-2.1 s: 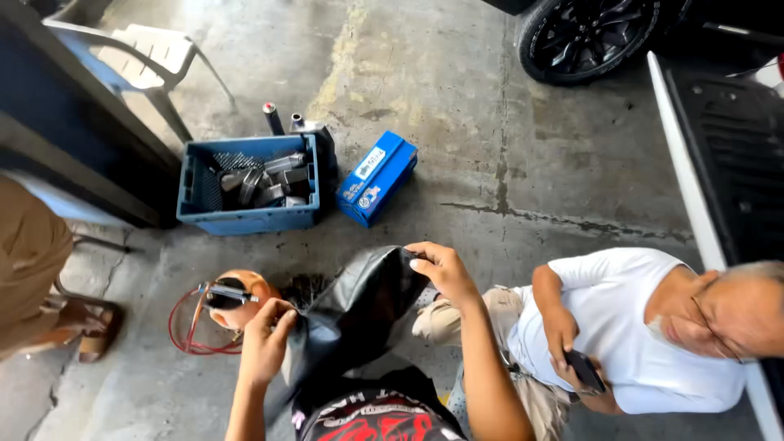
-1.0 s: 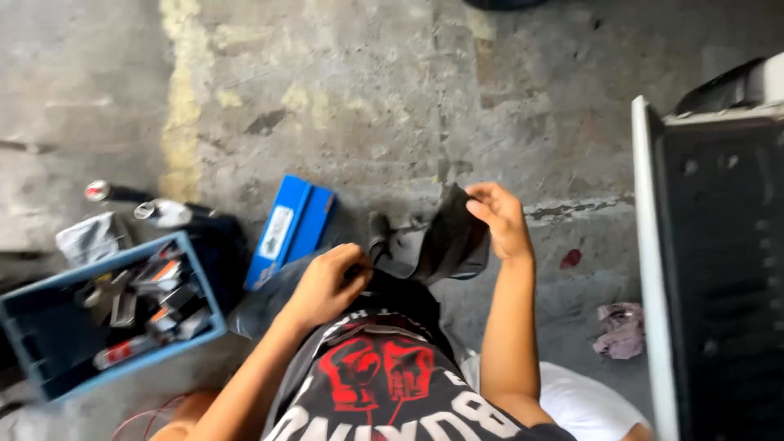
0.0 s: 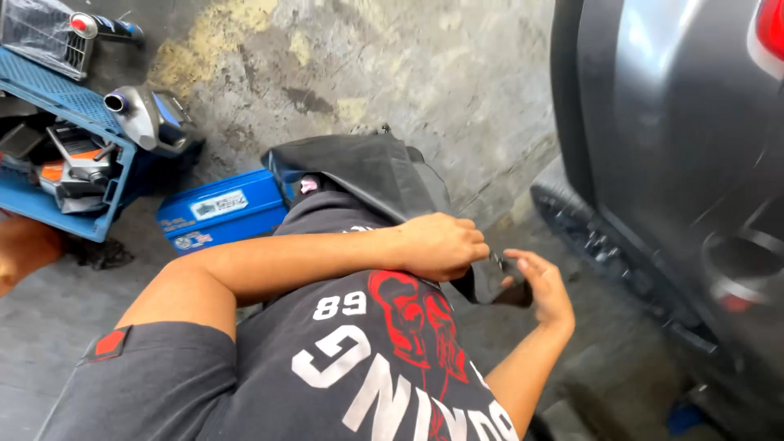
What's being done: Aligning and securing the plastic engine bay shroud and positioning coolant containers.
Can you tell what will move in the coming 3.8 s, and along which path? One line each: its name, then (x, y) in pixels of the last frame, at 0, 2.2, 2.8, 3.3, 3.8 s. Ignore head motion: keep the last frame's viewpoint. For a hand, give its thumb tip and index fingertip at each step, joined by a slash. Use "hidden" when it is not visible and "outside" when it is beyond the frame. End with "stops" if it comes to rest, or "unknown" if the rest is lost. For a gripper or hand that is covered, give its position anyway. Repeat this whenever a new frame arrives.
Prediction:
left hand: (463, 267)/(470, 255) outside unknown

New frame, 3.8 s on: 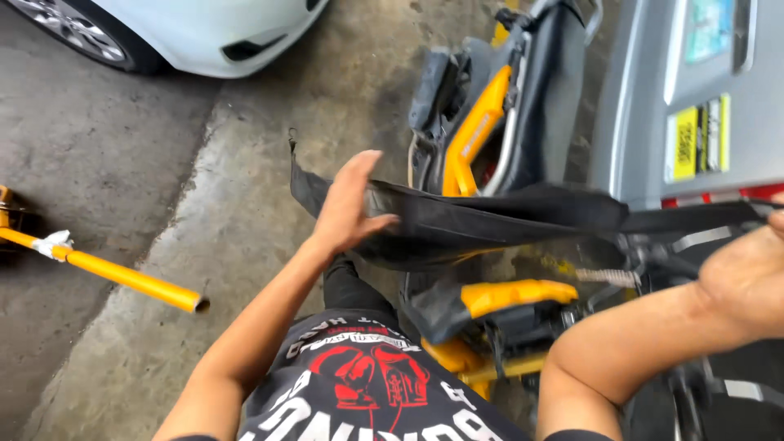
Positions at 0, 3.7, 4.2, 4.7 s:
black fender cover with hooks: (472, 227) outside outside outside
left hand: (393, 218)/(376, 153) outside outside outside

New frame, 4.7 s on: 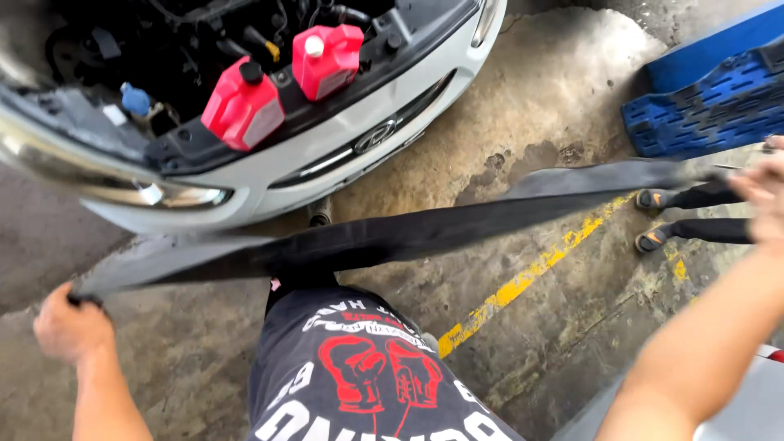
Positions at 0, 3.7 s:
black fender cover with hooks: (380, 239) (394, 83)
left hand: (82, 311)/(72, 295) (238, 252)/(233, 268)
right hand: (758, 167)/(754, 156) outside

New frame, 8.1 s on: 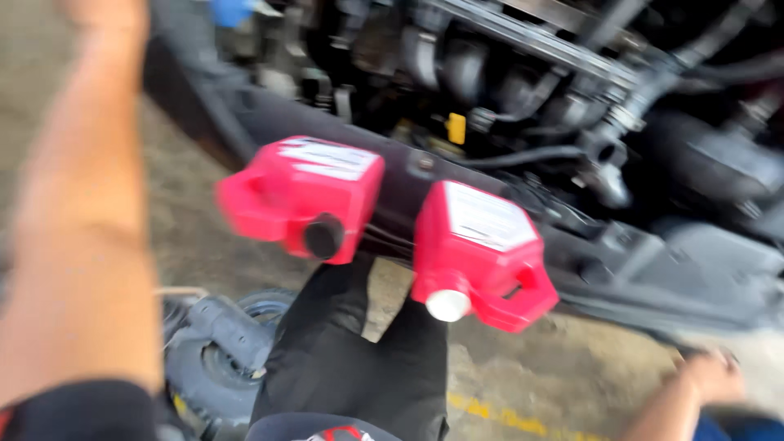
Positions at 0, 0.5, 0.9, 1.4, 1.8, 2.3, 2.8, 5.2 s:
black fender cover with hooks: (392, 239) (498, 290) (429, 265) (346, 235) (346, 234) (343, 233) (297, 188) (353, 213)
pink coolant jug: (306, 196) (306, 196) (306, 196) (306, 196) (286, 193) (287, 170) outside hidden
right hand: (716, 349)/(716, 339) (749, 376)/(741, 371) unknown

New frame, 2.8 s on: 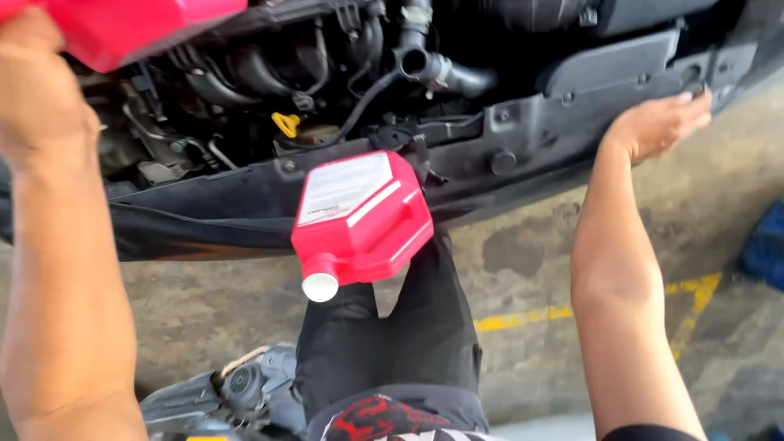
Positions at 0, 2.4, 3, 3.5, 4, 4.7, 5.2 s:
black fender cover with hooks: (263, 227) (342, 212) (210, 227) (304, 208) (303, 218) (296, 216) (290, 211)
white round seal: (320, 287) (320, 287) (320, 287) (320, 287) (330, 277) (341, 276) (345, 275)
right hand: (690, 93)/(709, 85) (716, 87)/(717, 97) (707, 90)/(717, 87) (709, 82)/(723, 81) (714, 82)/(724, 78) (714, 85)/(724, 83) (713, 86)/(715, 93)

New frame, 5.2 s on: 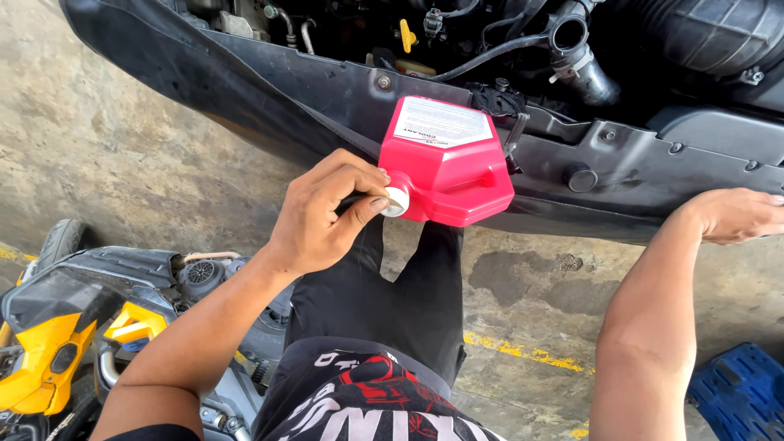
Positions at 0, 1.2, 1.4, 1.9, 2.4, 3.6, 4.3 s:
black fender cover with hooks: (331, 132) (325, 144) (325, 141) (302, 138) (289, 130) (469, 196) (467, 195)
black screw cap: (582, 180) (582, 180) (582, 180) (582, 180) (549, 286) (393, 200) (391, 205)
white round seal: (394, 201) (343, 102) stops
left hand: (386, 201)/(381, 193) (402, 219)/(396, 189) (408, 210)/(405, 186) (591, 244)/(628, 223) (570, 280)/(596, 269) (419, 211)/(398, 183) (503, 274)/(478, 208)
right hand: (783, 201)/(779, 208) (767, 197)/(747, 207) (762, 199)/(750, 205) (783, 207)/outside (773, 199)/outside stops

